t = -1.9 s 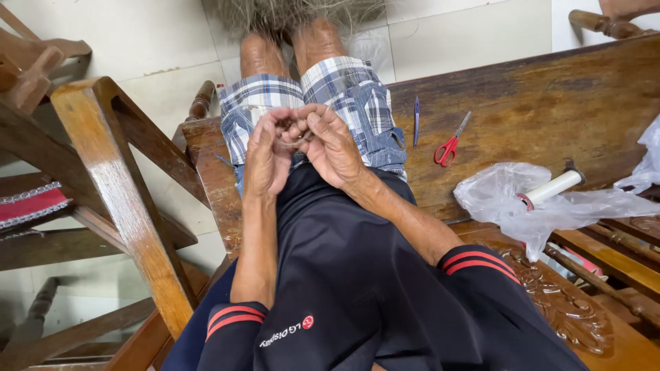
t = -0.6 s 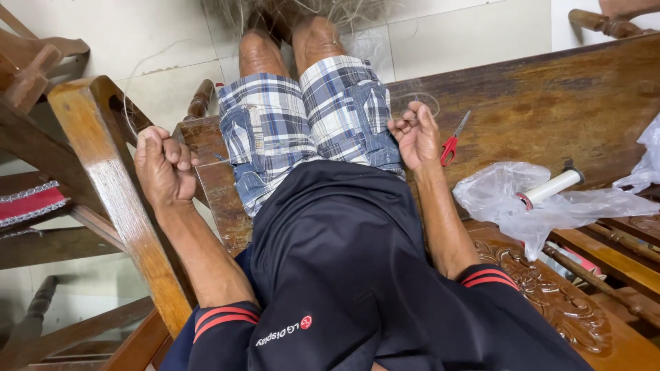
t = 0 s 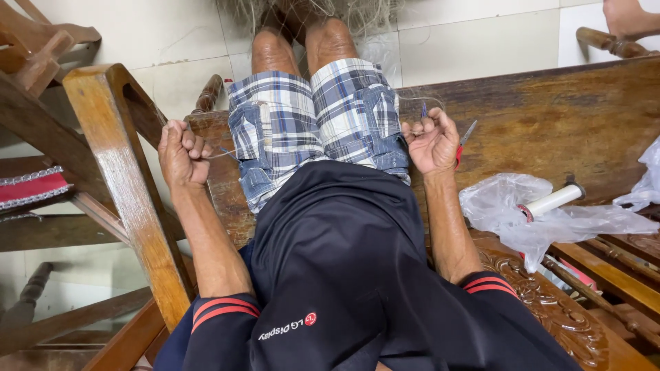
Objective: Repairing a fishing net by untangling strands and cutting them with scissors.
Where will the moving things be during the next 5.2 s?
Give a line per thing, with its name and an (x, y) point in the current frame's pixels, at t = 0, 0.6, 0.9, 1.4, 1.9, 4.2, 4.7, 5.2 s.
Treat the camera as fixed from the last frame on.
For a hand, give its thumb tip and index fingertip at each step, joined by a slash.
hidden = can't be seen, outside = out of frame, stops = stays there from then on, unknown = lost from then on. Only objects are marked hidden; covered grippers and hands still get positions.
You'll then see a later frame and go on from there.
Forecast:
tangled grey fishing net: (309, 13) (315, 11) (315, 10) (311, 10) (302, 12) outside outside (245, 11)
left hand: (172, 119)/(182, 123) (174, 122)/(180, 118) (178, 122)/(182, 120) (275, 119)/(298, 111) (98, 203)/(145, 187) unknown
right hand: (442, 113)/(433, 108) (451, 107)/(433, 104) (427, 110)/(407, 111) (338, 127)/(322, 128) (430, 97)/(413, 100) outside outside (266, 196)/(238, 190)

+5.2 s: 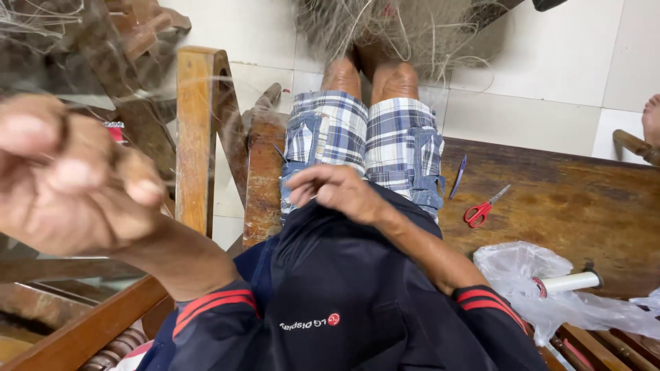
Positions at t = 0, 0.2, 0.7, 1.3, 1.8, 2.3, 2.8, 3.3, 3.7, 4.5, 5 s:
tangled grey fishing net: (376, 31) (394, 31) (402, 32) (403, 32) (400, 37) (400, 32) (406, 27) (400, 26) (394, 25) (396, 26) (406, 24)
left hand: outside/(16, 142) (59, 159)/(28, 69) (59, 156)/(58, 99) (157, 90)/(168, 65) (163, 89)/(169, 70) (179, 91)/(189, 71) (126, 79)/(136, 58) (169, 87)/(177, 71) (183, 90)/(194, 75) (254, 97)/(268, 93) (270, 121)/(271, 118)
right hand: (319, 192)/(290, 182) (292, 216)/(225, 197) (442, 150)/(430, 147) (542, 145)/(539, 142) (558, 142)/(554, 139) (545, 144)/(542, 142) (524, 145)/(523, 142) (531, 143)/(530, 141) (540, 143)/(538, 141) (550, 147)/(546, 137) (515, 151)/(508, 142)

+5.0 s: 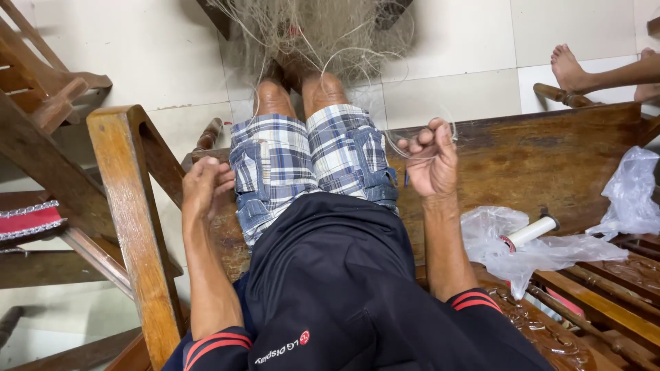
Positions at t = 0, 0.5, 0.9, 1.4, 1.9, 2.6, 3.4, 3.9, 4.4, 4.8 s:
tangled grey fishing net: (311, 37) (305, 34) (300, 35) (296, 37) (297, 42) (302, 38) stops
left hand: (211, 157)/(212, 154) (332, 166)/(343, 144) (218, 155)/(239, 140) (163, 154)/(183, 135) (176, 148)/(193, 144) (170, 158)/(170, 135) (158, 141)/(169, 142) (141, 138)/(151, 138) (131, 149)/(141, 152) (129, 150)/(139, 155)
right hand: (442, 127)/(433, 121) (357, 152)/(349, 148) (341, 143)/(333, 137) (377, 112)/(371, 108) (393, 113)/(386, 109) (420, 105)/(412, 101) (422, 107)/(414, 104) (427, 105)/(419, 104) (439, 115)/(433, 112) (440, 118)/(434, 116)

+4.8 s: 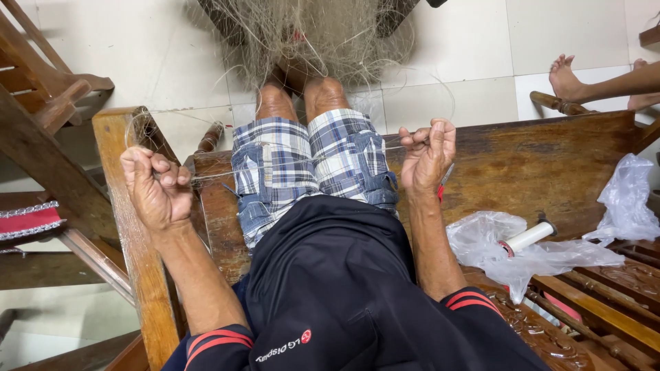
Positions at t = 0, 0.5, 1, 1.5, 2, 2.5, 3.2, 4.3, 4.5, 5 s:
tangled grey fishing net: (309, 39) (310, 34) (318, 38) (321, 38) (322, 40) (315, 42) (309, 47) (316, 68) (317, 67) (313, 74)
left hand: (135, 151)/(144, 156) (144, 152)/(152, 153) (153, 151)/(163, 151) (144, 154)/(154, 159) (189, 154)/(189, 152) (296, 159)/(321, 144) (184, 170)/(212, 154) (221, 142)/(237, 138) (207, 131)/(212, 131) (212, 150)/(218, 149)
right hand: (441, 123)/(436, 122) (431, 129)/(427, 127) (445, 126)/(442, 123) (440, 124)/(433, 126) (417, 142)/(413, 140) (351, 153)/(348, 147) (372, 79)/(354, 87) (474, 107)/(457, 109) (498, 99)/(479, 98) (469, 110)/(455, 108)

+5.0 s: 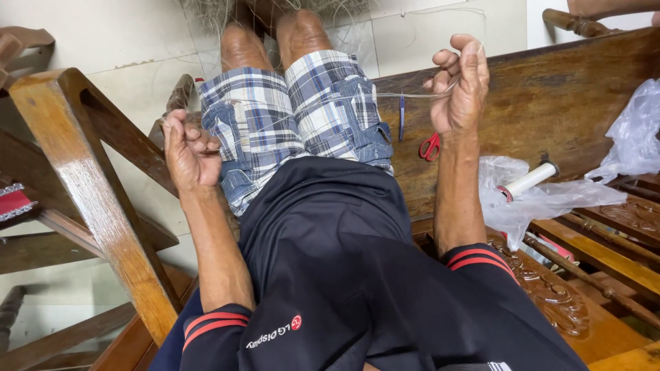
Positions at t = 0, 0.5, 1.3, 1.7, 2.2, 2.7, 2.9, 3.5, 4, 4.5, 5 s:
tangled grey fishing net: (278, 9) (265, 12) (272, 13) (273, 16) (270, 17) (266, 16) (267, 11) (271, 9) (270, 8) (279, 12) (281, 18)
left hand: (173, 117)/(180, 115) (163, 119)/(177, 114) (163, 117)/(171, 124) (153, 112)/(168, 118) (151, 119)/(166, 125) (156, 131)/(169, 137) (159, 133)/(175, 137) (164, 140)/(182, 148) (126, 131)/(142, 137) (139, 114)/(152, 108) (148, 116)/(165, 111)
right hand: (473, 44)/(456, 41) (462, 45)/(445, 45) (377, 111)/(381, 103) (410, 70)/(411, 73) (391, 62)/(385, 58) (359, 90)/(337, 91) (308, 102)/(280, 111) (253, 48)/(225, 60) (282, 59)/(286, 59) (321, 86)/(319, 78) (320, 101)/(319, 89)

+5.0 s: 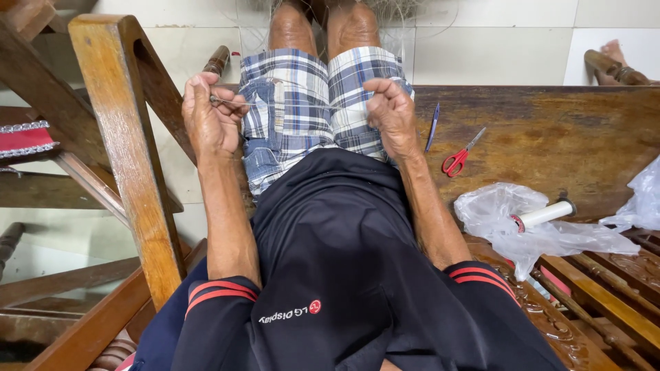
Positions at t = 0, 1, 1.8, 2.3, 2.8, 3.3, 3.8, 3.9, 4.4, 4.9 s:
tangled grey fishing net: (345, 6) (337, 8) (337, 10) (336, 3) outside outside outside outside outside outside
left hand: (194, 78)/(210, 77) (272, 110)/(309, 90) (303, 67)/(312, 76) (279, 73)/(286, 81) (259, 81)/(263, 88) (202, 76)/(211, 84) (133, 73)/(150, 81) (122, 71)/(139, 81) (106, 60)/(124, 75) (102, 61)/(139, 74)
right hand: (366, 97)/(366, 85) (357, 128)/(360, 127) (393, 94)/(394, 99) (391, 84)/(387, 87) (384, 82)/(378, 84) (392, 73)/(384, 74) (445, 62)/(441, 63) (458, 61)/(459, 60) (543, 49)/(548, 47) (528, 56)/(530, 53)

